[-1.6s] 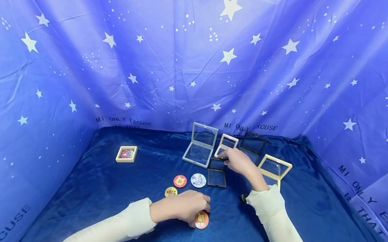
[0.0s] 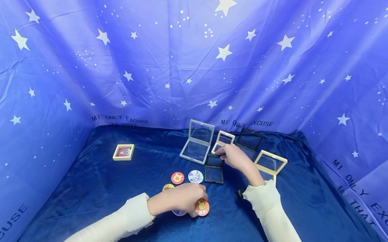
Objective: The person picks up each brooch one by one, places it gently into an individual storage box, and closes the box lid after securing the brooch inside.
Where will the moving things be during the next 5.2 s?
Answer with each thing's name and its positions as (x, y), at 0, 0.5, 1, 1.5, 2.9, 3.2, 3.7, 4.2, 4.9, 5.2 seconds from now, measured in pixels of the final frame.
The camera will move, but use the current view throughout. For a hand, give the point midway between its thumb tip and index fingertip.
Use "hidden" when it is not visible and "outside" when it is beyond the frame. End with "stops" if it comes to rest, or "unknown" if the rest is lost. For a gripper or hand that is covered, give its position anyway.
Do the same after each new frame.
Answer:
orange round brooch: (202, 208) (200, 180) (207, 170) (212, 170) (214, 177) stops
left hand: (206, 211) (205, 183) (213, 172) (218, 172) (218, 179) (217, 179) (216, 180) (217, 181) (220, 176) (223, 166)

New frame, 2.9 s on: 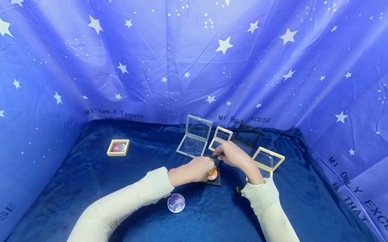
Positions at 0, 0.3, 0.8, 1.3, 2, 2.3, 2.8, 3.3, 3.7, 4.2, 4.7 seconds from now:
left hand: (215, 176) (214, 176) (213, 176) (214, 178) (218, 173) (220, 163) (213, 153) (212, 159) stops
right hand: (221, 158) (221, 158) (221, 157) (221, 157) (220, 156) (219, 150) (221, 150) (222, 156) (223, 160) stops

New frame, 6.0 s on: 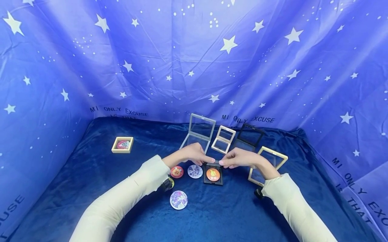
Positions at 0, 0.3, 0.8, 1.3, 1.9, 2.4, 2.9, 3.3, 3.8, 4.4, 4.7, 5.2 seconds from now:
left hand: (212, 162) (215, 165) (217, 164) (216, 165) (214, 166) stops
right hand: (225, 164) (225, 165) (225, 165) (225, 165) (225, 167) (225, 168) stops

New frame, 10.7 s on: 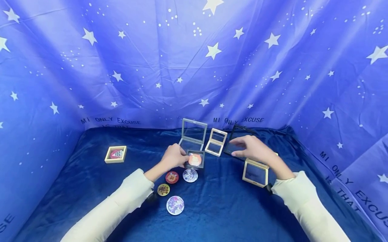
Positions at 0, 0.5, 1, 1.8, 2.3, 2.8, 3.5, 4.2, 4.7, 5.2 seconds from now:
orange round brooch: (195, 159) (172, 153) (154, 144) (145, 144) (143, 146) stops
small black display box: (195, 160) (172, 153) (154, 144) (145, 144) (143, 146) stops
larger pale yellow hinged display box: (256, 168) (256, 168) (256, 168) (257, 165) (257, 165) (257, 164) (249, 161) (216, 159) (211, 161) (211, 161)
left hand: (193, 159) (170, 151) (151, 143) (142, 142) (140, 145) (138, 149) stops
right hand: (236, 148) (262, 146) (272, 152) (272, 153) (272, 154) (272, 153) (262, 147) (228, 143) (221, 145) (221, 146)

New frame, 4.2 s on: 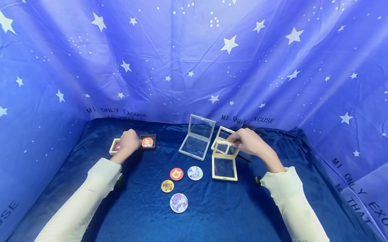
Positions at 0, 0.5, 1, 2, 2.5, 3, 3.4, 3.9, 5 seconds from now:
left hand: (142, 143) (142, 142) (142, 142) (142, 142) (142, 142) (142, 143) (142, 144) (142, 144) (187, 145)
right hand: (237, 143) (229, 145) (229, 146) (229, 147) (229, 147) (229, 147) (229, 147) (228, 147) (233, 146)

